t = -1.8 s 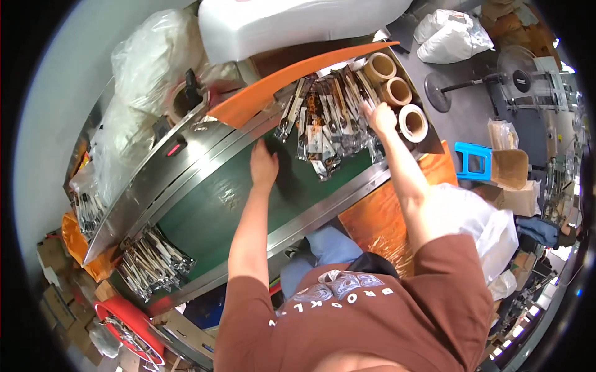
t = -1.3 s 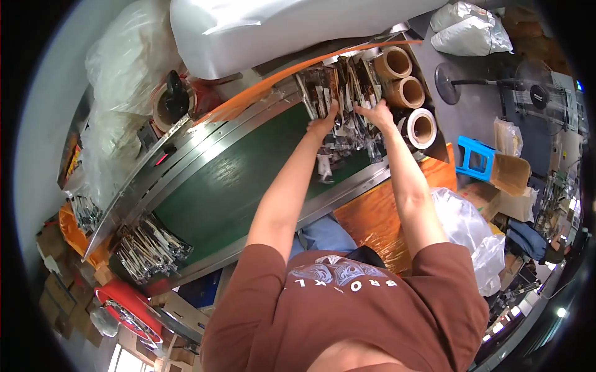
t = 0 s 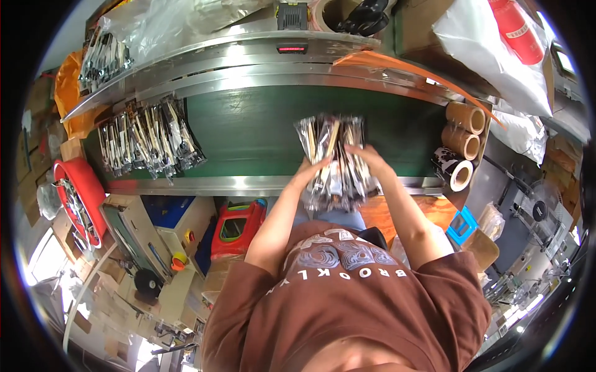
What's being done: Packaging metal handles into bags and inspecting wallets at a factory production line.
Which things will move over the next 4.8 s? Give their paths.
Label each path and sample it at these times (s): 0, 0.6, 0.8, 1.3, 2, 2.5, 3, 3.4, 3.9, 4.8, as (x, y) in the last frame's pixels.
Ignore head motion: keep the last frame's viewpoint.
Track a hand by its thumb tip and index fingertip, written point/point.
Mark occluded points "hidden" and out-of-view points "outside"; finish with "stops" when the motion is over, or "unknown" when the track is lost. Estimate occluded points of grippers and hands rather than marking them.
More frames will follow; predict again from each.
bundle of wrapped cutlery packets: (335, 160) (311, 126) (255, 168) (200, 267) (224, 276) (230, 292) (223, 285) (226, 286) (230, 274) hidden
clear plastic liner bag: hidden hidden (211, 297) (211, 297) (211, 297) (228, 279) (224, 281) (226, 273) (226, 291) (275, 314)
left hand: (330, 160)/(318, 152) (315, 124)/(300, 104) (261, 204)/(237, 154) (201, 290)/(195, 275) (223, 281)/(224, 270) (254, 269)/(249, 261) (239, 268)/(243, 266) (249, 259)/(254, 259) (246, 297)/(253, 295) (267, 302)/(271, 304)
right hand: (348, 148)/(346, 148) (333, 109)/(330, 102) (286, 141)/(284, 139) (185, 258)/(190, 255) (234, 284)/(239, 278) (229, 296)/(231, 296) (222, 284)/(223, 286) (220, 288)/(224, 289) (215, 269)/(230, 278) (267, 318)/(273, 318)

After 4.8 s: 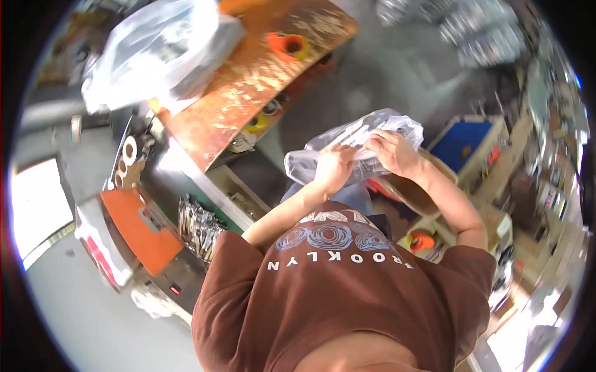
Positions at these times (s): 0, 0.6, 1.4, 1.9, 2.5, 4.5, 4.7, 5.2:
clear plastic liner bag: (354, 147) (213, 99) (214, 94) (230, 94) (256, 93) (258, 107) (252, 114) (231, 147)
orange tape dispenser with yellow tape: (289, 46) (289, 46) (289, 46) (293, 45) (212, 108) (302, 47) stops
left hand: (352, 163)/(354, 153) (237, 97)/(234, 94) (228, 98)/(225, 93) (233, 97)/(233, 92) (238, 83)/(249, 85) (248, 131)/(238, 128) (240, 144)/(229, 145) (176, 173)/(196, 149)
right hand: (374, 153)/(366, 144) (226, 83)/(214, 85) (211, 55)/(211, 54) (297, 49)/(298, 47) (195, 121)/(204, 111) (287, 116)/(280, 106) (290, 127)/(283, 120) (257, 129)/(246, 112)

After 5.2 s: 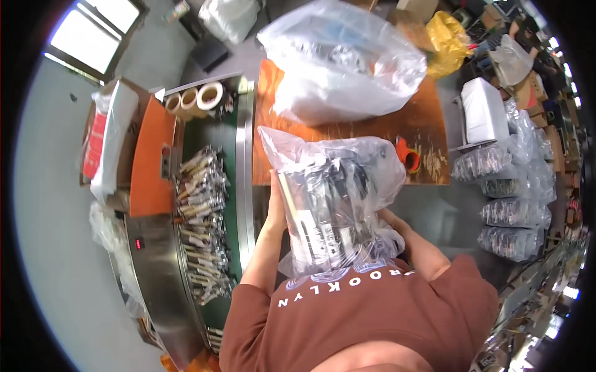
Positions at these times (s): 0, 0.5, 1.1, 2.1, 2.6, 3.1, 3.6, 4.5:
clear plastic liner bag: (335, 203) outside (378, 60) hidden hidden hidden hidden hidden
large translucent plastic sack: (340, 63) (341, 74) (349, 56) (319, 6) stops
clear plastic liner bag: hidden hidden hidden (104, 144) (115, 133) (84, 173) (107, 245) (388, 257)
left hand: (269, 168)/(293, 164) (287, 43)/(268, 54) (283, 7)/(283, 8) (203, 92)/(204, 94) (155, 200)/(157, 198) (112, 161)/(109, 156) (139, 230)/(141, 230) (416, 255)/(419, 245)
right hand: (354, 203)/(357, 183) (406, 36)/(412, 22) (383, 74)/(406, 65) (186, 70)/(182, 69) (118, 114)/(124, 110) (89, 153)/(99, 153) (118, 221)/(124, 218) (361, 275)/(357, 272)

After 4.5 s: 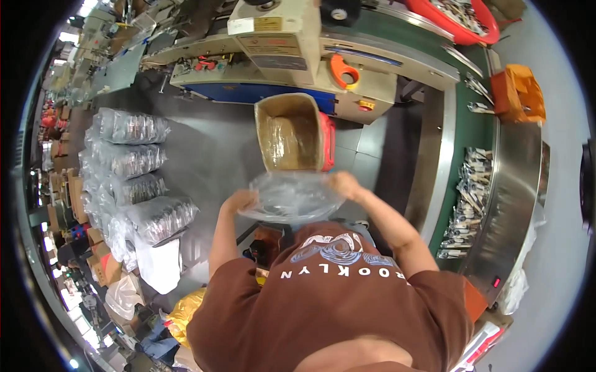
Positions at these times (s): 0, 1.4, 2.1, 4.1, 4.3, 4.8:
clear plastic liner bag: (292, 196) (309, 132) stops
bundle of wrapped cutlery packets: (449, 279) (449, 279) (425, 309) (467, 284) (462, 286) (461, 274)
left hand: (257, 192)/(254, 203) (279, 181)/(278, 179) (423, 256)/(423, 250) (456, 282)/(453, 270) (442, 281)/(441, 266) (465, 277)/(463, 264)
right hand: (326, 184)/(329, 182) (334, 163)/(334, 167) (410, 325)/(397, 330) (446, 279)/(439, 275) (427, 277)/(419, 271) (453, 276)/(451, 268)

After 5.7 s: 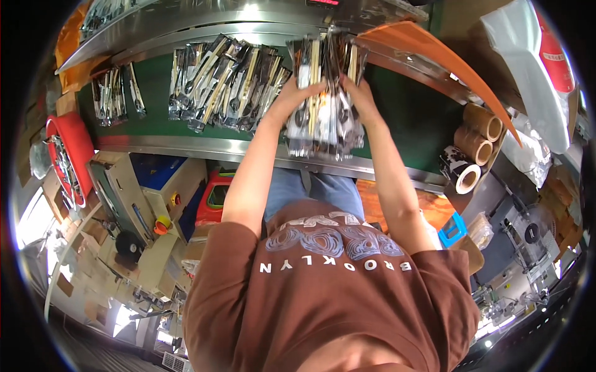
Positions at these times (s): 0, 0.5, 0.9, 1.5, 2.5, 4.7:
clear plastic liner bag: hidden hidden hidden hidden (185, 269) (194, 279)
bundle of wrapped cutlery packets: (324, 96) (331, 106) (340, 126) (341, 119) (295, 175) (211, 260)
left hand: (325, 87)/(317, 75) (338, 98)/(331, 81) (346, 122)/(340, 95) (342, 109)/(335, 90) (283, 171)/(286, 152) (214, 271)/(211, 266)
right hand: (342, 75)/(339, 73) (351, 93)/(348, 91) (363, 119)/(352, 116) (364, 112)/(354, 109) (303, 158)/(303, 157) (223, 280)/(222, 276)

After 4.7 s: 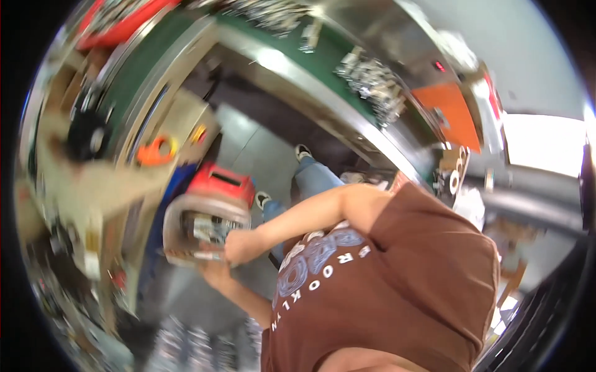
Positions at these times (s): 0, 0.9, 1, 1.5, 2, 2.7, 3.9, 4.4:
clear plastic liner bag: (205, 231) hidden hidden hidden hidden hidden (204, 212) (204, 212)
bundle of wrapped cutlery packets: (372, 84) (372, 84) (372, 84) (283, 19) (266, 55) (299, 59) (175, 90) (203, 271)
left hand: (216, 248)/(206, 244) (262, 47)/(260, 40) (258, 46)/(257, 41) (314, 29)/(315, 17) (205, 10)/(190, 6) (297, 31)/(284, 35) (218, 63)/(179, 108) (194, 240)/(209, 227)
right hand: (237, 260)/(236, 255) (409, 124)/(415, 143) (412, 126)/(415, 143) (394, 109)/(403, 116) (323, 46)/(338, 57) (330, 55)/(312, 63) (196, 65)/(191, 74) (198, 250)/(202, 236)

